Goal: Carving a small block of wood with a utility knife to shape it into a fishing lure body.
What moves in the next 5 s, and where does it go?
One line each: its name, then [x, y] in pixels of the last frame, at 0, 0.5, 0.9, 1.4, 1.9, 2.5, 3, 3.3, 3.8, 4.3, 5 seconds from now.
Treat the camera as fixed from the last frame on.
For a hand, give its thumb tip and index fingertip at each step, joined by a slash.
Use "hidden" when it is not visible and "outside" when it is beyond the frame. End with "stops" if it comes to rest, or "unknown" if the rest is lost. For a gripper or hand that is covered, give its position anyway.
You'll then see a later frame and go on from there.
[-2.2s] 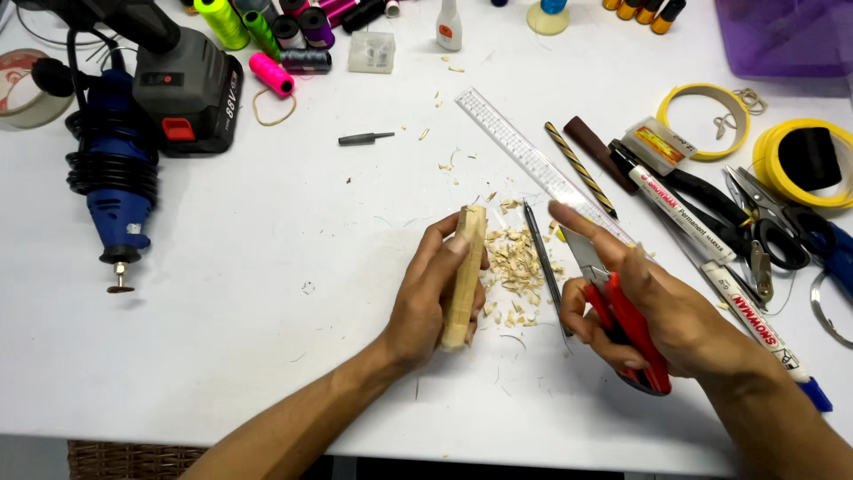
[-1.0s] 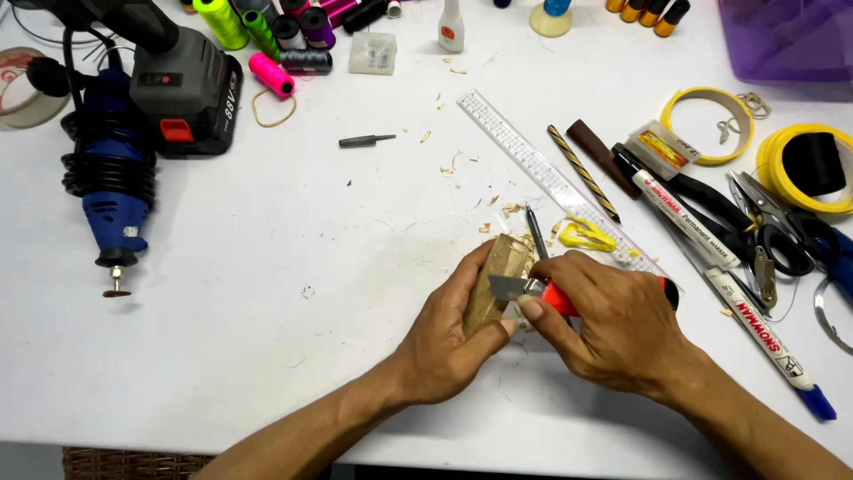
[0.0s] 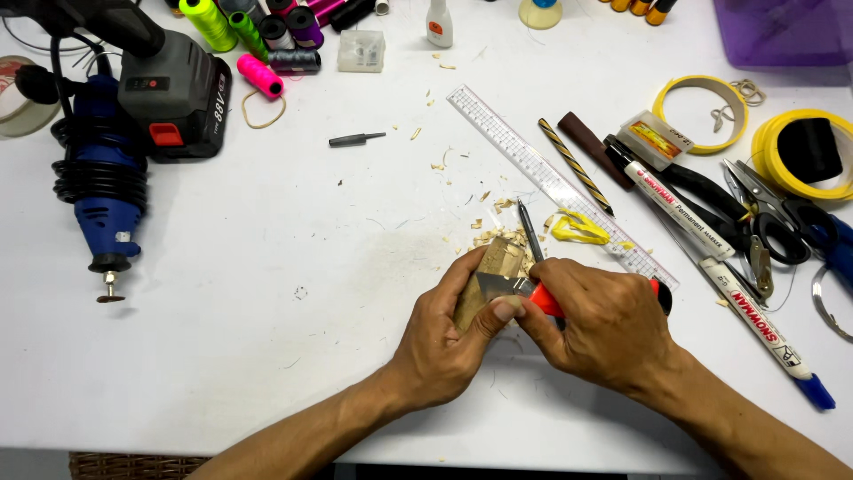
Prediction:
small wooden block: [482, 288] [474, 289] [473, 277] [486, 288] [487, 285] [477, 292] [484, 286] [481, 287] [475, 288] [489, 288] [482, 309]
red utility knife: [557, 296] [554, 295] [559, 281] [555, 288] [559, 290] [550, 294] [554, 290] [551, 293] [553, 288] [559, 285] [595, 248]
left hand: [509, 302]/[498, 250] [512, 298]/[502, 254] [523, 297]/[497, 242] [511, 304]/[515, 250] [505, 298]/[498, 231] [503, 294]/[493, 259] [507, 295]/[503, 240] [508, 295]/[502, 262] [507, 288]/[499, 261] [506, 309]/[494, 241] [490, 287]/[511, 290]
right hand: [512, 304]/[551, 300] [508, 303]/[550, 294] [526, 282]/[544, 261] [526, 302]/[522, 225] [525, 303]/[523, 227] [520, 301]/[512, 241] [525, 302]/[519, 229] [522, 305]/[512, 236] [525, 296]/[509, 238] [518, 313]/[528, 215] [574, 246]/[557, 196]

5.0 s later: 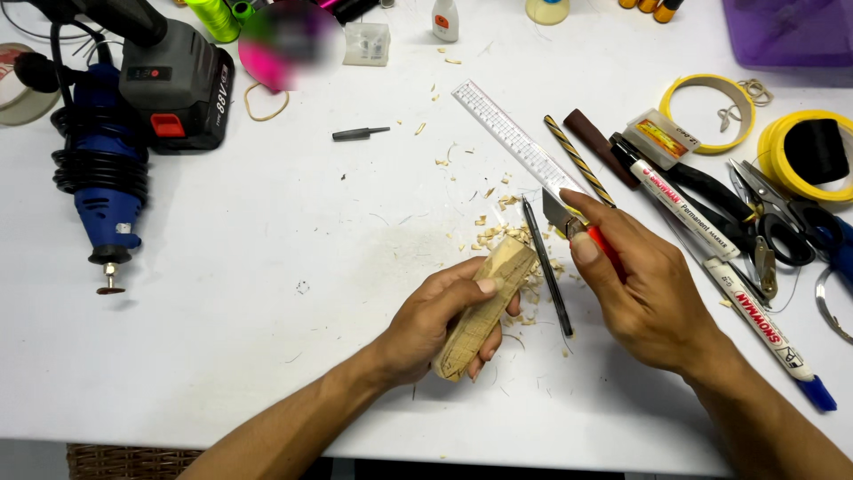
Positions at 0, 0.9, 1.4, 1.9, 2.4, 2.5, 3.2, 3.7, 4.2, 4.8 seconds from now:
small wooden block: [485, 307] [486, 286] [490, 283] [482, 289] [485, 284] [482, 287] [483, 291] [478, 300] [490, 291] [479, 291]
red utility knife: [601, 247] [561, 293] [561, 293] [560, 300] [575, 281] [573, 285] [561, 302] [560, 305] [582, 268] [561, 296]
left hand: [494, 285]/[514, 288] [514, 303]/[509, 261] [509, 292]/[521, 234] [509, 292]/[516, 275] [519, 297]/[516, 258] [526, 309]/[518, 257] [512, 298]/[523, 290] [515, 298]/[508, 301] [515, 307]/[520, 261] [509, 310]/[509, 240]
right hand: [580, 244]/[563, 194] [527, 302]/[520, 231] [535, 300]/[519, 230] [530, 301]/[514, 243] [543, 278]/[531, 215] [541, 288]/[533, 215] [530, 306]/[518, 241] [527, 308]/[510, 255] [558, 266]/[545, 207] [528, 306]/[522, 229]

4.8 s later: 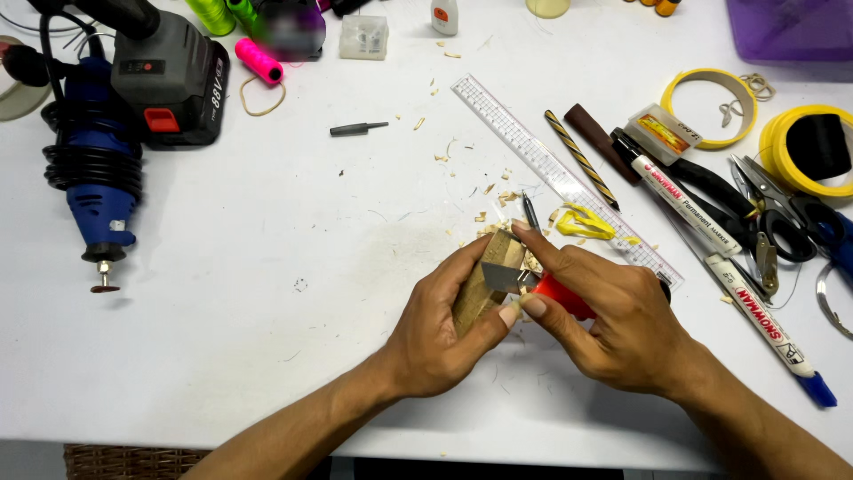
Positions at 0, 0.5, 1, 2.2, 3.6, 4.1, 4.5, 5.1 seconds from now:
red utility knife: [562, 293] [567, 296] [564, 301] [585, 268] [569, 289] [574, 274] [578, 264] [572, 258]
left hand: [510, 308]/[510, 237] [510, 305]/[503, 229] [510, 301]/[506, 245] [509, 286]/[488, 242] [505, 313]/[508, 249] [507, 314]/[512, 255] [504, 303]/[519, 267] [505, 299]/[516, 258]
right hand: [529, 303]/[524, 225] [533, 306]/[522, 227] [536, 305]/[518, 242] [544, 291]/[547, 205] [547, 304]/[537, 228] [558, 286]/[544, 242] [564, 277]/[555, 228] [571, 265]/[556, 201]

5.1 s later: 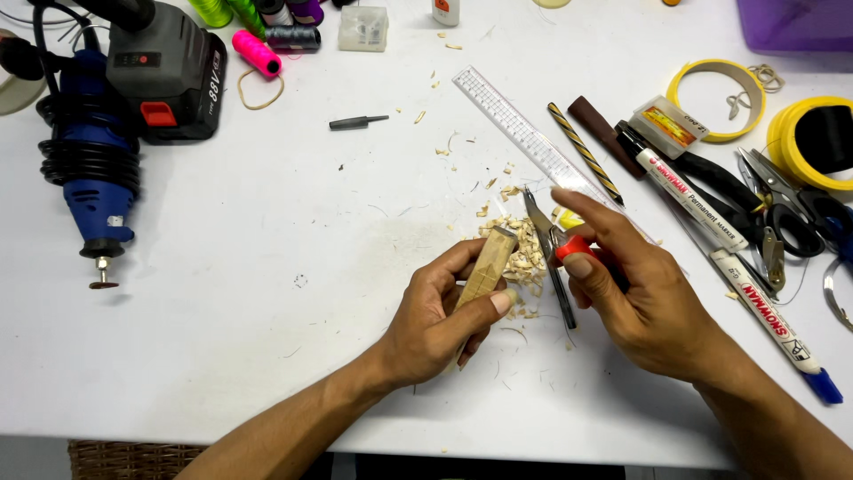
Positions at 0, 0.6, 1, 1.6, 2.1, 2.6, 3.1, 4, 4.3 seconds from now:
small wooden block: [481, 288] [482, 289] [485, 287] [487, 286] [489, 287] [482, 290] [481, 291] [484, 269] [483, 278]
red utility knife: [576, 253] [564, 293] [567, 293] [568, 294] [569, 297] [564, 300] [563, 302] [585, 263] [563, 284]
left hand: [508, 296]/[519, 253] [511, 313]/[528, 249] [517, 303]/[520, 227] [519, 302]/[523, 242] [517, 304]/[519, 246] [516, 305]/[517, 264] [516, 302]/[513, 272] [511, 283]/[508, 231] [507, 294]/[500, 231]
right hand: [575, 260]/[559, 196] [535, 312]/[540, 234] [536, 310]/[538, 238] [538, 313]/[539, 241] [539, 315]/[538, 244] [532, 313]/[531, 252] [531, 313]/[526, 259] [556, 268]/[546, 206] [529, 298]/[527, 228]

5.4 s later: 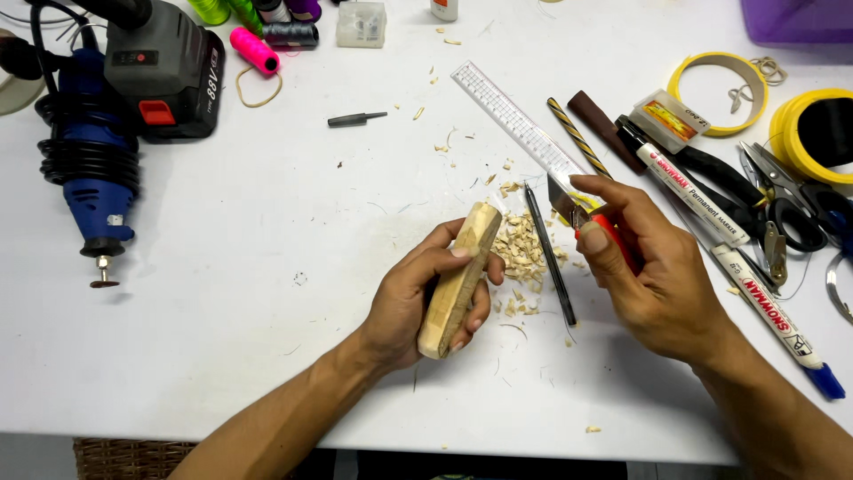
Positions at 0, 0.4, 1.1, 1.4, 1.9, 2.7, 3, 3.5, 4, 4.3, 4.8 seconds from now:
small wooden block: [458, 281] [476, 296] [483, 271] [489, 277] [490, 279] [492, 281] [484, 283] [485, 282] [477, 284] stops
red utility knife: [604, 236] [594, 258] [561, 284] [556, 290] [563, 290] [566, 293] [567, 292] [565, 292] [558, 294] stops
left hand: [468, 254]/[487, 234] [494, 278]/[514, 262] [500, 293]/[512, 237] [507, 297]/[507, 230] [500, 293]/[509, 224] [507, 303]/[507, 225] [508, 295]/[506, 242] [509, 300]/[500, 235] [506, 295]/[499, 243] [506, 290]/[503, 249] [504, 283]/[504, 250]
right hand: [587, 232]/[573, 184] [571, 263]/[559, 203] [530, 298]/[528, 222] [525, 304]/[521, 227] [531, 308]/[531, 232] [536, 313]/[533, 241] [535, 306]/[525, 247] [533, 312]/[526, 245] [528, 303]/[520, 246] [526, 300]/[517, 248] [523, 297]/[516, 246]

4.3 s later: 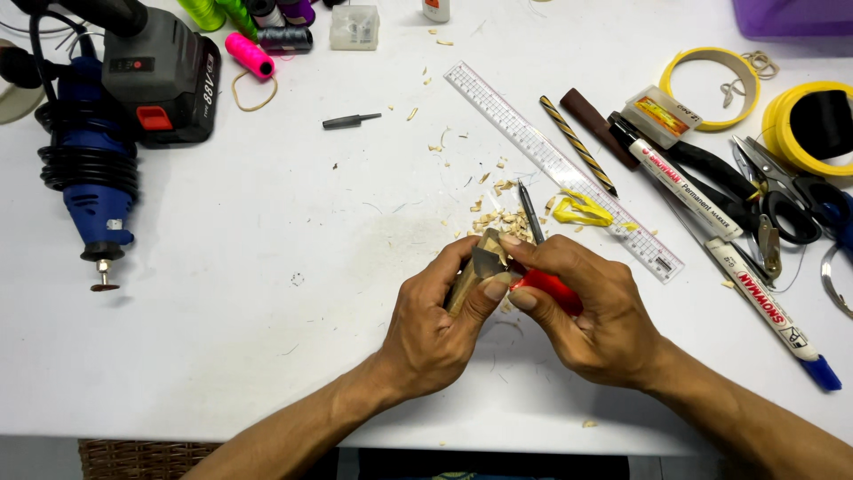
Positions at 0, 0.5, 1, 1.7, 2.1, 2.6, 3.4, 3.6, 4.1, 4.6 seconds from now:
red utility knife: [548, 287] [544, 286] [546, 281] [559, 273] [555, 286] [555, 288] [548, 289] [545, 288] [556, 275] [553, 289]
left hand: [498, 286]/[495, 246] [496, 279]/[497, 247] [494, 281]/[497, 216] [510, 288]/[501, 217] [498, 291]/[499, 223] [502, 297]/[489, 220] [503, 286]/[500, 255] [504, 282]/[502, 255] [501, 275]/[499, 224] [498, 293]/[503, 229]
right hand: [518, 295]/[509, 244] [516, 292]/[508, 242] [517, 289]/[504, 235] [529, 285]/[526, 205] [526, 300]/[516, 248] [525, 308]/[513, 248] [518, 300]/[506, 253] [515, 297]/[505, 250] [527, 283]/[524, 203] [524, 307]/[513, 251]

